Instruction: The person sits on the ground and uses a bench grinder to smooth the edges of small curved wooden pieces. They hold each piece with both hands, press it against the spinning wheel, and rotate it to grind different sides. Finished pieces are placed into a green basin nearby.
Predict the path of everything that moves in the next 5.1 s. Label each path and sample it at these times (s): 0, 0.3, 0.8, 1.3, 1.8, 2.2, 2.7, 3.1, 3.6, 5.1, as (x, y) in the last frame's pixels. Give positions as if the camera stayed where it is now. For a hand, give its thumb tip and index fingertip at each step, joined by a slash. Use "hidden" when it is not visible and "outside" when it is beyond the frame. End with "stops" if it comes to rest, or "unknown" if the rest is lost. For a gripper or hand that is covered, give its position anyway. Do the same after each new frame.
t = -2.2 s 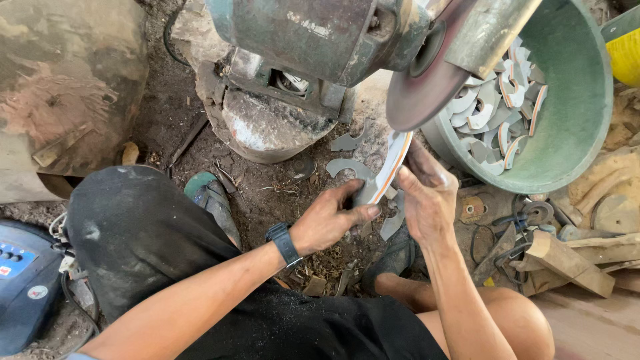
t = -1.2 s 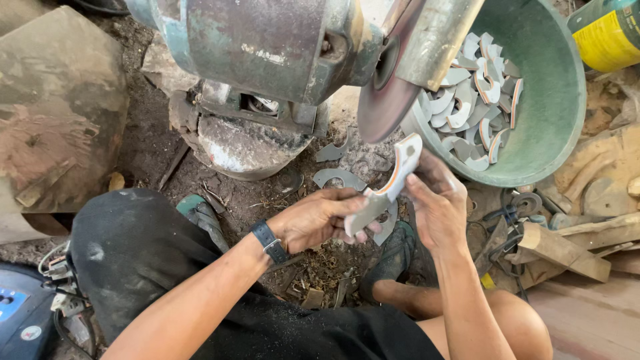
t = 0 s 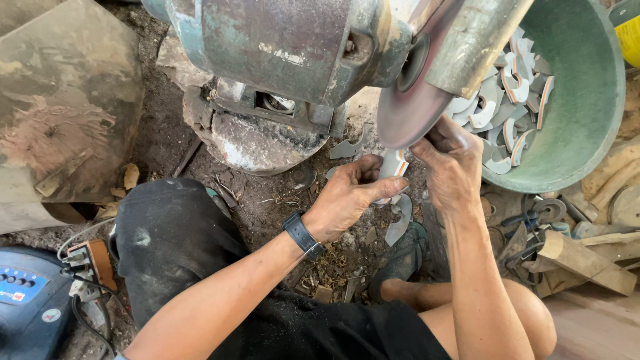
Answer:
curved grey piece with orange-striped edge: (393, 166) (387, 168) (367, 181) (388, 170) (375, 172) (376, 171) (363, 184) (377, 175) (373, 171) (498, 105)
curved grey piece with orange-striped edge: (332, 173) (332, 173) (332, 173) (332, 173) (332, 173) (332, 173) (332, 173) (332, 173) (332, 173) (364, 201)
left hand: (399, 186)/(395, 170) (393, 194)/(390, 184) (367, 230)/(359, 209) (392, 196)/(390, 187) (381, 211)/(377, 209) (385, 202)/(381, 196) (366, 242)/(347, 220) (381, 226)/(375, 214) (384, 193)/(382, 192) (364, 235)/(353, 216)
right hand: (409, 141)/(420, 102) (399, 152)/(407, 114) (374, 189)/(373, 168) (401, 146)/(409, 111) (390, 163)/(394, 135) (392, 146)/(396, 118) (383, 188)/(388, 159) (392, 172)/(401, 141) (392, 140)/(398, 109) (364, 199)/(364, 186)

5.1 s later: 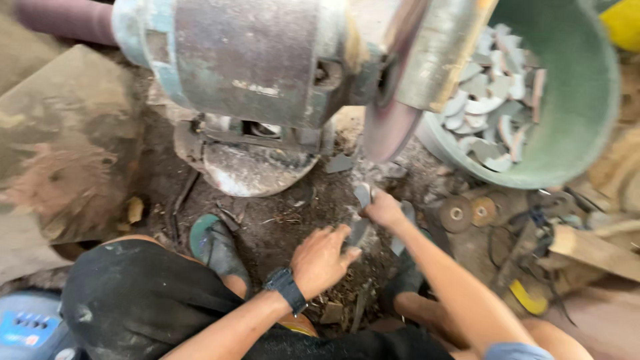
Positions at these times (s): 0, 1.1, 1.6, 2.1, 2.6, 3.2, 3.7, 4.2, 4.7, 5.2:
curved grey piece with orange-striped edge: (362, 212) (375, 175) (375, 172) (377, 180) (381, 206) (373, 189) (390, 192) (397, 213) (395, 170) (386, 178)
left hand: (358, 252)/(347, 233) (385, 188)/(378, 178) (388, 179)/(382, 176) (385, 195)/(380, 189) (379, 257)/(355, 223) (372, 230)/(354, 204) (378, 241)/(360, 208) (379, 258)/(357, 208) (387, 228)/(366, 195) (394, 201)/(390, 187)
right hand: (361, 210)/(360, 197) (399, 148)/(395, 115) (397, 138)/(393, 111) (393, 155)/(389, 127) (390, 216)/(391, 174) (382, 187)/(382, 152) (395, 203)/(397, 155) (408, 219)/(411, 182) (402, 185)/(411, 151) (397, 156)/(402, 129)

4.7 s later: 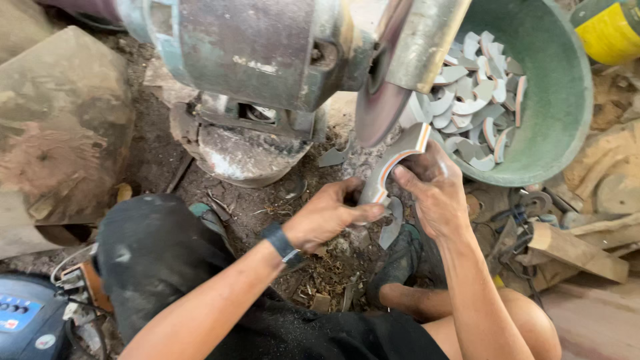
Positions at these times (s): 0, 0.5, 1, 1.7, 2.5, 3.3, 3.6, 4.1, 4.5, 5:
curved grey piece with orange-striped edge: (390, 160) (380, 165) (379, 165) (364, 181) (362, 173) (365, 176) (366, 184) (365, 172) (361, 180) (459, 145)
left hand: (380, 211)/(361, 184) (388, 184)/(384, 174) (386, 181)/(383, 173) (367, 229)/(363, 217) (367, 211)/(365, 210) (371, 205)/(369, 202) (368, 232)/(364, 224) (366, 215)/(361, 212) (360, 225)/(358, 222) (348, 228)/(336, 220)
right hand: (396, 171)/(405, 140) (392, 142)/(398, 118) (388, 140)/(393, 107) (371, 189)/(369, 171) (372, 167)/(376, 136) (376, 151)/(376, 131) (378, 179)/(382, 157) (380, 161)/(387, 131) (372, 173)/(378, 143) (490, 158)/(491, 144)

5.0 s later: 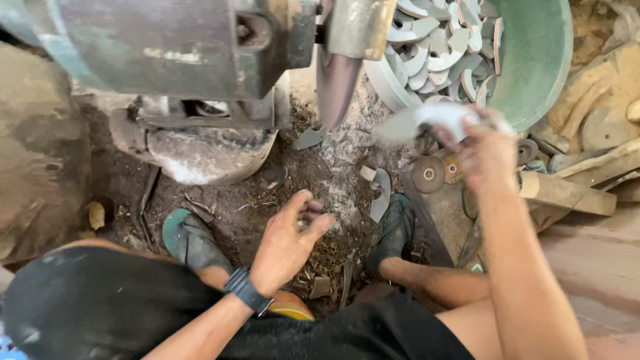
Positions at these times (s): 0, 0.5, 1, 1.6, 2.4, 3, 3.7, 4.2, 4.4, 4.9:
curved grey piece with orange-striped edge: (382, 197) (385, 187) (367, 201) (363, 150) (344, 145) (341, 152) (349, 173) (349, 186) (349, 164) (344, 163)
left hand: (328, 222)/(315, 213) (331, 220)/(322, 209) (345, 235)/(328, 205) (355, 199)/(335, 163) (350, 156)/(345, 148) (347, 166)/(345, 159) (346, 218)/(332, 189) (355, 234)/(323, 189) (352, 198)/(339, 174) (346, 195)/(336, 171)
right hand: (468, 125)/(468, 109) (375, 200)/(393, 186) (368, 191)/(364, 184) (374, 149)/(370, 110) (362, 114)/(356, 88) (355, 122)/(348, 99) (357, 171)/(353, 132) (358, 188)/(360, 145) (364, 150)/(362, 116) (354, 146)/(351, 117)

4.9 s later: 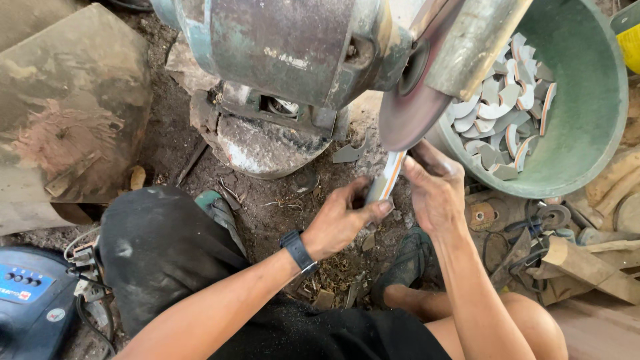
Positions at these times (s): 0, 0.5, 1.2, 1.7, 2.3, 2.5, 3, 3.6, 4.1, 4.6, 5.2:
curved grey piece with orange-striped edge: (389, 176) (392, 207) (388, 169) (390, 202) (404, 170) (405, 155) (400, 162) (398, 162) (407, 162) (397, 164) (383, 174)
left hand: (388, 206)/(377, 182) (374, 253)/(358, 207) (391, 189)/(388, 173) (377, 248)/(361, 200) (395, 209)/(389, 192) (406, 191)/(388, 170) (411, 187)/(398, 168) (406, 177)/(402, 168) (407, 214)/(382, 186) (407, 183)/(400, 171) (388, 201)/(382, 196)
right hand: (407, 162)/(406, 134) (407, 219)/(409, 173) (410, 144)/(410, 115) (412, 205)/(410, 168) (423, 175)/(434, 134) (416, 152)/(437, 106) (421, 141)/(437, 99) (413, 137)/(424, 98) (415, 169)/(434, 130) (417, 141)/(431, 107) (392, 162)/(396, 129)

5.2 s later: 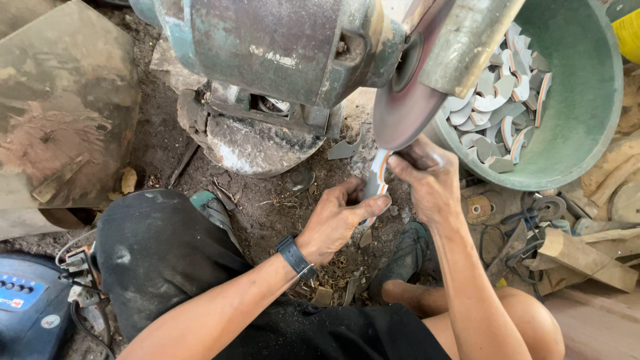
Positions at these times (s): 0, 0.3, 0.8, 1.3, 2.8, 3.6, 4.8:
curved grey piece with orange-striped edge: (378, 174) (368, 184) (383, 168) (371, 182) (381, 174) (373, 181) hidden
curved grey piece with orange-striped edge: (344, 150) (344, 150) (344, 150) (344, 150) (344, 150) (344, 150) (329, 182)
left hand: (384, 201)/(377, 196) (373, 231)/(366, 226) (394, 184)/(388, 176) (373, 223)/(369, 221) (388, 192)/(385, 186) (367, 227)/(338, 187) (358, 219)/(348, 212)
right hand: (387, 162)/(391, 128) (376, 192)/(375, 165) (401, 142)/(414, 100) (380, 184)/(387, 145) (403, 143)/(408, 116) (403, 186)/(405, 158) (347, 191)/(340, 181)

